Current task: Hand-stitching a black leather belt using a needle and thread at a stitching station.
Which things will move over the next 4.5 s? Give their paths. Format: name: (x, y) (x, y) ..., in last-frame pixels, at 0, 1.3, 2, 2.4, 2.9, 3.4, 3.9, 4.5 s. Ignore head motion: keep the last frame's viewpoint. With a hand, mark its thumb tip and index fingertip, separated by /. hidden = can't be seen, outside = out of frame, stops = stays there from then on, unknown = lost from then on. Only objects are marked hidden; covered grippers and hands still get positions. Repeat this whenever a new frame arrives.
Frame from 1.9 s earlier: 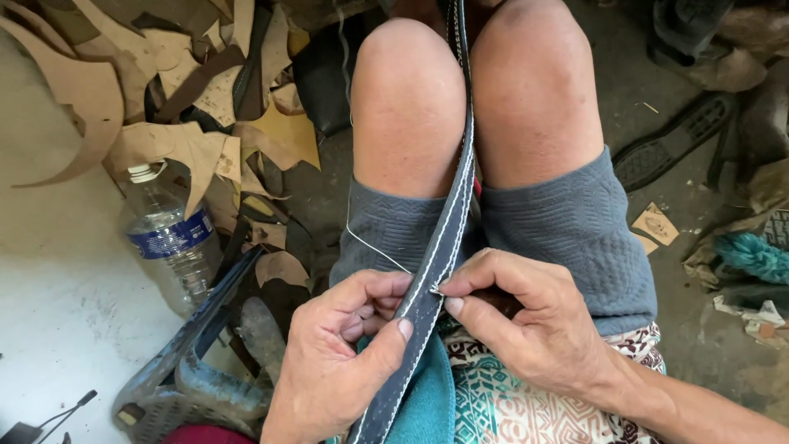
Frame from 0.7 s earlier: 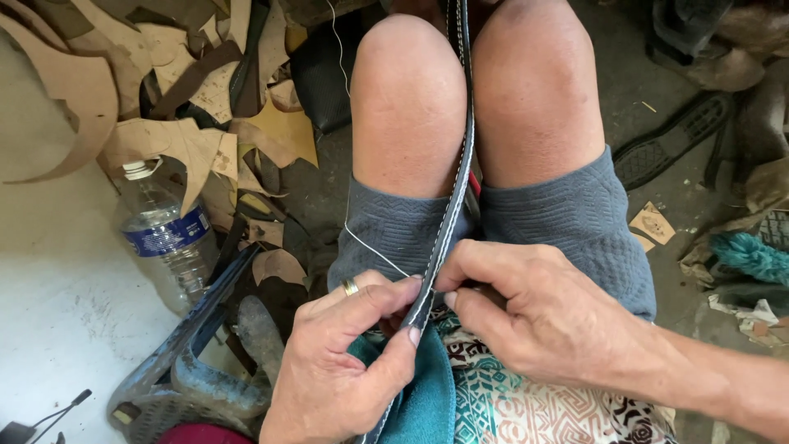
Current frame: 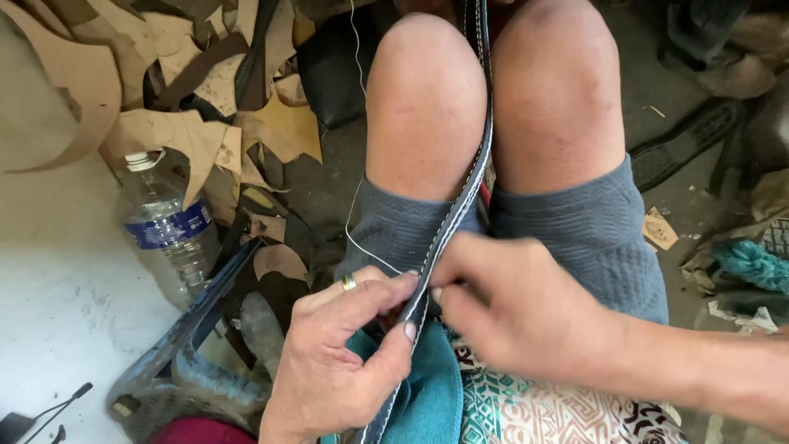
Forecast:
black leather belt with white stitching: (451, 222) (466, 228) (472, 229) (478, 230) (475, 232) stops
wooden-handled stitching awl: hidden (494, 317) hidden hidden (513, 309) (517, 308) (513, 320) hidden
white thread: (355, 243) (357, 222) (355, 223) (353, 224) (357, 223) (357, 223) (355, 224) (354, 217)
left hand: (410, 322)/(419, 279) (345, 337)/(360, 350) (418, 321)/(431, 289) (437, 317)/(453, 299) (434, 314)/(453, 288) (434, 313)/(452, 287) (433, 314)/(446, 280) (408, 329)/(437, 329)
right hand: (446, 295)/(439, 289) (468, 332)/(466, 282) (466, 303)/(474, 305) (482, 305)/(479, 281) (511, 316)/(500, 289) (493, 311)/(492, 275) (477, 337)/(485, 284) (440, 435)/(443, 416)

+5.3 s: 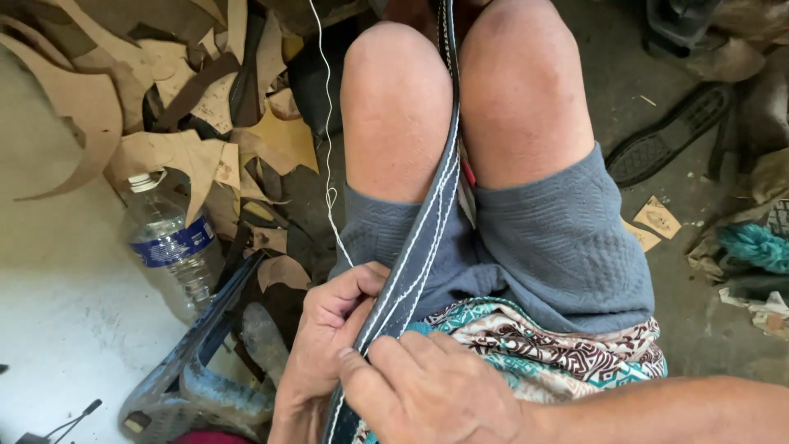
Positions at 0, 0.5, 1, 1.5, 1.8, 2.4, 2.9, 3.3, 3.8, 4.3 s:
black leather belt with white stitching: (432, 227) (431, 224) (433, 226) (436, 229) (435, 229) (431, 230) (422, 227) (427, 226) (458, 224) (457, 224)
wooden-handled stitching awl: hidden (459, 316) (465, 302) (471, 306) (469, 303) (452, 290) (468, 298) (480, 305) (496, 314) (484, 296)
white thread: (330, 210) (325, 231) (333, 241) (337, 240) (336, 239) (332, 237) (326, 235) (324, 234) (333, 227) (329, 228)
left hand: (382, 293)/(388, 311) (299, 349)/(329, 345) (388, 343)/(396, 291) (391, 328)/(398, 288) (391, 330)/(400, 287) (394, 329)/(399, 287) (387, 324)/(390, 284) (388, 334)/(397, 284) (377, 310)/(382, 305) (396, 306)/(418, 296)
right hand: (358, 366)/(350, 355) (419, 328)/(409, 308) (426, 313)/(423, 298) (431, 310)/(429, 301) (433, 309)/(430, 301) (424, 306)/(427, 303) (421, 299)/(419, 297) (431, 306)/(421, 306) (460, 329)/(478, 293) (461, 302)/(468, 303)

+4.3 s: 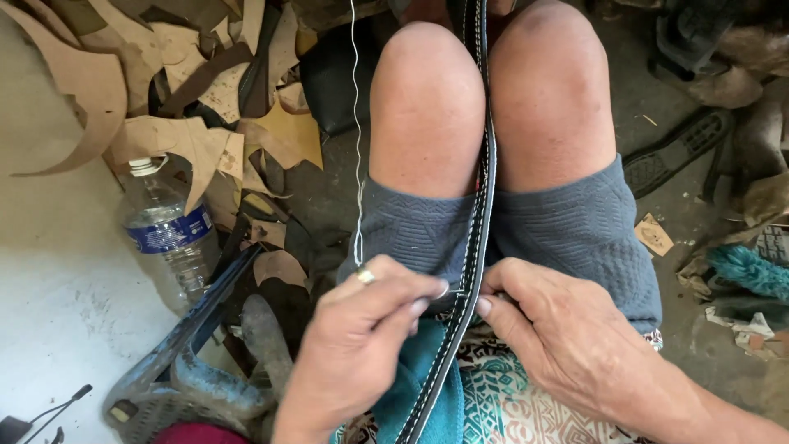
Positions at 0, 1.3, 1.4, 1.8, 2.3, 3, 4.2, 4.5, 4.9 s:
black leather belt with white stitching: (480, 227) (480, 233) (479, 233) (475, 234) (472, 237) (468, 236) (458, 238) (455, 234) (452, 233)
wooden-handled stitching awl: (503, 300) (527, 310) (528, 310) hidden hidden (504, 312) hidden hidden hidden
white thread: (359, 222) (365, 224) (365, 223) (366, 226) (324, 238) (382, 226) (380, 230) (377, 226) (374, 225)
left hand: (421, 303)/(444, 295) (442, 315)/(457, 295) (441, 314)/(457, 295) (420, 311)/(442, 296) (373, 420)/(391, 413) (424, 333)/(431, 298) (427, 334)/(431, 290) (424, 335)/(426, 290) (420, 330)/(425, 287)
right hand: (480, 304)/(485, 305) (518, 311)/(503, 272) (515, 314)/(504, 276) (474, 364)/(462, 343) (476, 340)/(461, 329) (469, 313)/(456, 302) (462, 311)/(446, 302) (453, 302)/(442, 302) (451, 300)/(444, 298)

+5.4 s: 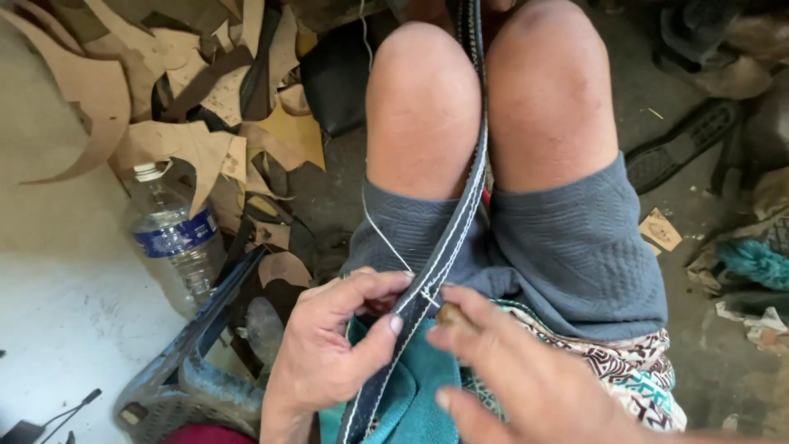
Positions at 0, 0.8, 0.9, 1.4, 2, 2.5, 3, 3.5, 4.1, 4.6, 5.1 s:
black leather belt with white stitching: (456, 229) (441, 227) (441, 227) (439, 225) (438, 226) (455, 232) (464, 232) (478, 231) (458, 235) (456, 231) (450, 229)
wooden-handled stitching awl: (451, 316) (394, 311) (393, 311) (391, 310) (392, 309) (434, 294) hidden hidden (507, 292) (493, 267) (502, 258)
left hand: (397, 318)/(407, 277) (375, 291)/(391, 264) (375, 290)/(389, 268) (376, 289)/(376, 289) (378, 288)/(365, 295) (412, 319)/(405, 318) (428, 326)/(420, 329) (455, 331)/(444, 326) (413, 309)/(415, 311) (413, 311)/(414, 311) (406, 308)/(387, 315)
right hand: (442, 395)/(437, 329) (351, 375)/(350, 362) (353, 378)/(352, 364) (351, 374)/(348, 363) (371, 396)/(351, 362) (439, 306)/(449, 296) (454, 308)/(464, 286) (482, 317)/(486, 315) (463, 291)/(465, 274) (453, 274)/(455, 267) (460, 266)/(461, 240)

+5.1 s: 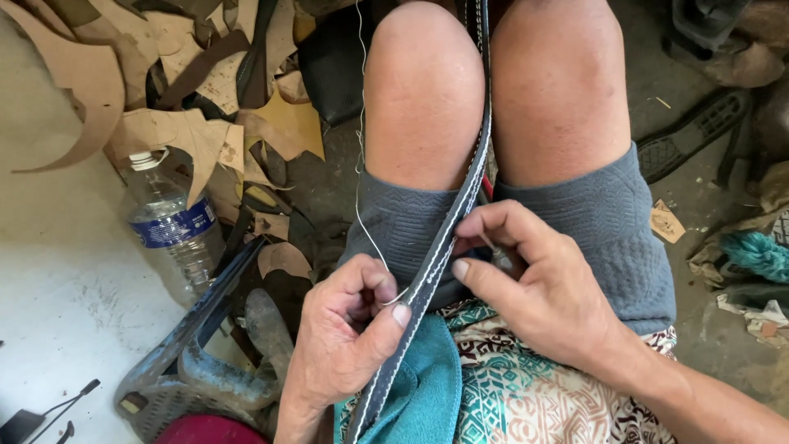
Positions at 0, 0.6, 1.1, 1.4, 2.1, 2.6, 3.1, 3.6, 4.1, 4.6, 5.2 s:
black leather belt with white stitching: (451, 227) (453, 226) (454, 229) (456, 229) (457, 228) (456, 229) (455, 230) (470, 230) (488, 233) (488, 233) (474, 232)
wooden-handled stitching awl: (505, 257) (502, 246) (503, 248) (506, 252) (494, 293) (493, 294) (486, 291) (494, 300) (524, 331) (531, 310) (520, 305)
white thread: (360, 220) (361, 221) (330, 230) (369, 221) (366, 220) (365, 220) (365, 221) (364, 221) (362, 224) stops
left hand: (405, 308)/(386, 314) (405, 318)/(336, 334) (408, 314)/(360, 247) (413, 316)/(426, 258) (410, 312)/(427, 259) (410, 312)/(428, 260) (411, 312)/(428, 259) (419, 322)/(436, 273) (453, 351)/(421, 366) (465, 358)/(407, 384) (440, 332)/(448, 294)
right hand: (461, 264)/(463, 237) (454, 262)/(465, 235) (456, 262)/(467, 235) (459, 265)/(470, 238) (465, 305)/(456, 272) (462, 305)/(454, 277) (459, 298)/(451, 278) (450, 303)/(471, 294) (481, 337)/(500, 329) (489, 324)/(500, 311) (483, 303)/(480, 296)

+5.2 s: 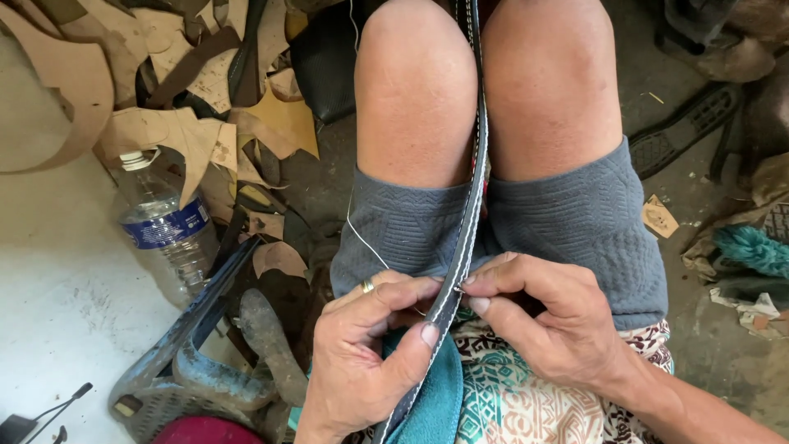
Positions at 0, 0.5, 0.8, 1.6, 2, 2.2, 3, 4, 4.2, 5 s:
black leather belt with white stitching: (469, 227) (465, 227) (467, 227) (452, 222) (459, 182) (454, 186) (451, 183) (464, 204) (464, 207) (468, 217)
wooden-handled stitching awl: (515, 300) (512, 295) (511, 292) (483, 290) hidden hidden hidden (497, 288) (496, 284) hidden
white thread: (349, 220) (347, 220) (347, 220) (344, 222) (315, 228) (307, 232) (303, 231) (328, 220) (332, 220) (335, 221)
left hand: (435, 328)/(442, 289) (433, 324)/(440, 285) (430, 324)/(440, 284) (446, 334)/(433, 283) (437, 365)/(436, 304) (416, 361)/(425, 308) (418, 349)/(428, 327) (411, 304)/(432, 284) (405, 321)/(436, 280) (402, 312)/(433, 289)
right hand: (478, 298)/(475, 291) (482, 294)/(466, 292) (476, 293)/(469, 296) (461, 287)/(461, 285) (455, 294)/(450, 281) (461, 300)/(450, 279) (463, 277)/(474, 279) (472, 297)/(469, 287) (464, 297)/(470, 290) (469, 291)/(463, 286)

